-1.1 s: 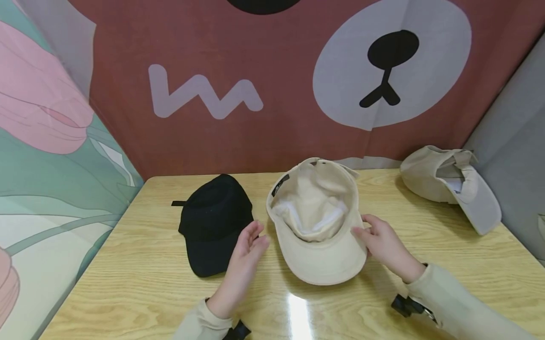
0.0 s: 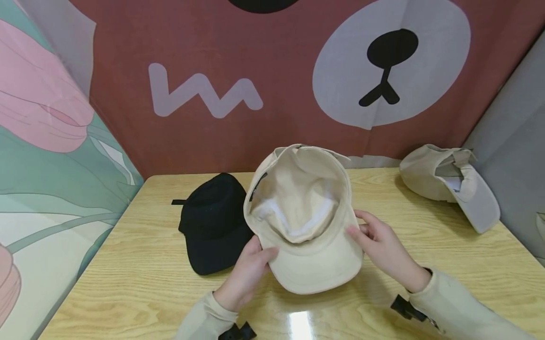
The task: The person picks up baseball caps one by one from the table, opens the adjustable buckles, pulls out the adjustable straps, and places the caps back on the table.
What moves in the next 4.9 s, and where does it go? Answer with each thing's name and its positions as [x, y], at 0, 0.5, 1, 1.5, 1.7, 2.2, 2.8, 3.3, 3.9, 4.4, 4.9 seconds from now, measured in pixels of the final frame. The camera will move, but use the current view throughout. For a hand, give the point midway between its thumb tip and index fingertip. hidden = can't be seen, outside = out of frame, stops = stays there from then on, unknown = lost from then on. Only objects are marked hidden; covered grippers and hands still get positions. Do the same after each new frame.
cream cap with metal buckle: [302, 215] [298, 208] [300, 196] [301, 193] [303, 191] [331, 196] [326, 211] [328, 219] [325, 230] [320, 245] [315, 258]
left hand: [278, 238] [275, 236] [275, 231] [274, 232] [277, 231] [274, 222] [304, 200] [318, 185] [324, 193] [318, 207] [316, 209]
right hand: [350, 219] [352, 186] [349, 173] [357, 169] [355, 158] [356, 147] [351, 154] [340, 165] [328, 180] [319, 190] [315, 188]

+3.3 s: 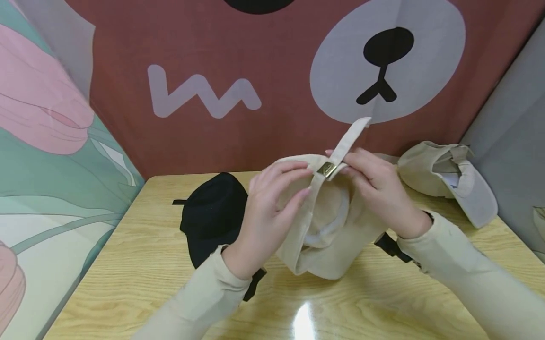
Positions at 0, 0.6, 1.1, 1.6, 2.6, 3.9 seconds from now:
cream cap with metal buckle: [325, 215] [322, 226] [317, 241] [313, 253] [308, 218] [314, 241]
left hand: [315, 182] [321, 190] [315, 204] [313, 206] [299, 179] [300, 183]
right hand: [337, 163] [324, 178] [316, 188] [312, 186] [320, 171] [327, 178]

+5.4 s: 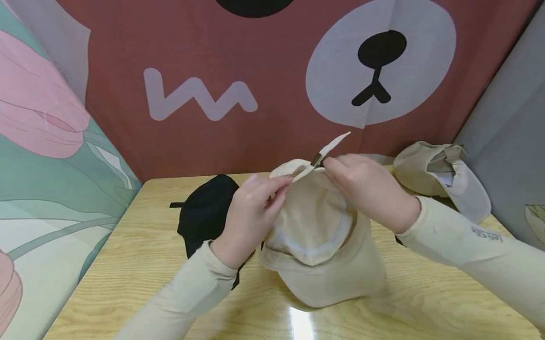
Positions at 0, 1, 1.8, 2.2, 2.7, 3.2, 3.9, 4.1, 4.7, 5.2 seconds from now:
right hand: [333, 174] [341, 167] [339, 166] [339, 165] [341, 165] [344, 163] [338, 164] stops

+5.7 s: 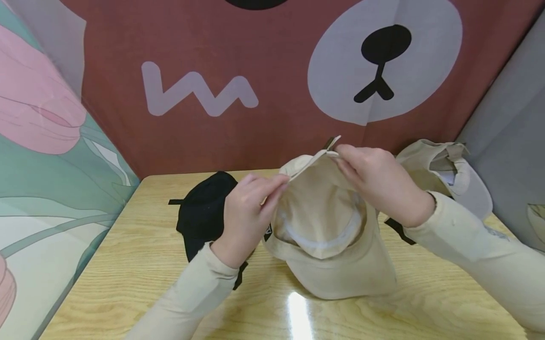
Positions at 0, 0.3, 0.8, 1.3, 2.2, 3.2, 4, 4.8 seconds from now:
cream cap with metal buckle: [325, 228] [326, 227] [328, 222] [330, 220] [326, 204] [322, 199] [313, 195] [297, 181]
left hand: [290, 184] [289, 184] [291, 181] [290, 186] [295, 189] [273, 202] [262, 198] [242, 190]
right hand: [345, 164] [346, 164] [348, 160] [346, 157] [355, 154] [367, 149] [353, 155] [356, 164]

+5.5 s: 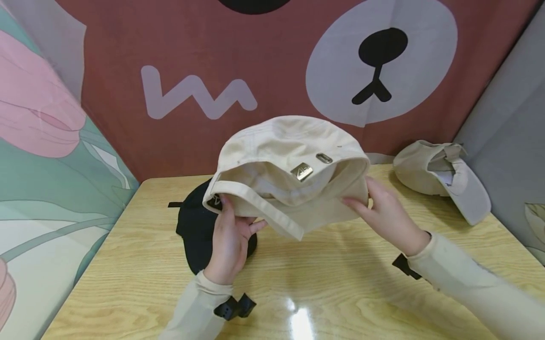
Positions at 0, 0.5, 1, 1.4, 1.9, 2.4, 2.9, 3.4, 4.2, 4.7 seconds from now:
cream cap with metal buckle: [290, 175] [291, 173] [289, 170] [295, 170] [305, 171] [327, 179] [347, 180] [350, 192] [319, 206] [309, 206]
left hand: [236, 190] [235, 190] [231, 189] [236, 189] [256, 198] [249, 207] [243, 205] [244, 207] [247, 210] [248, 212]
right hand: [349, 195] [349, 203] [348, 209] [342, 217] [362, 213] [392, 220] [423, 210] [418, 205] [350, 229] [336, 250]

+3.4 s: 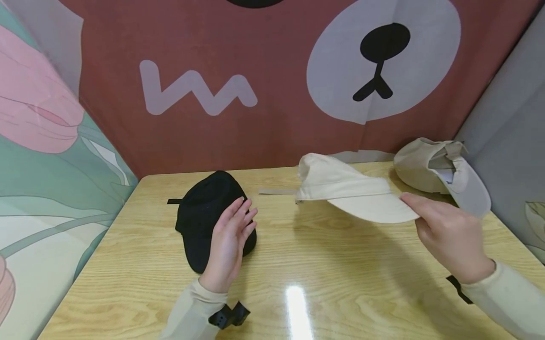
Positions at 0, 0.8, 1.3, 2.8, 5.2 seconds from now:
cream cap with metal buckle: [351, 190] [319, 204] [310, 204] stops
left hand: [243, 204] [247, 208] [248, 209] [250, 210] [260, 218]
right hand: [419, 204] [350, 227] [336, 248] [449, 183] unknown

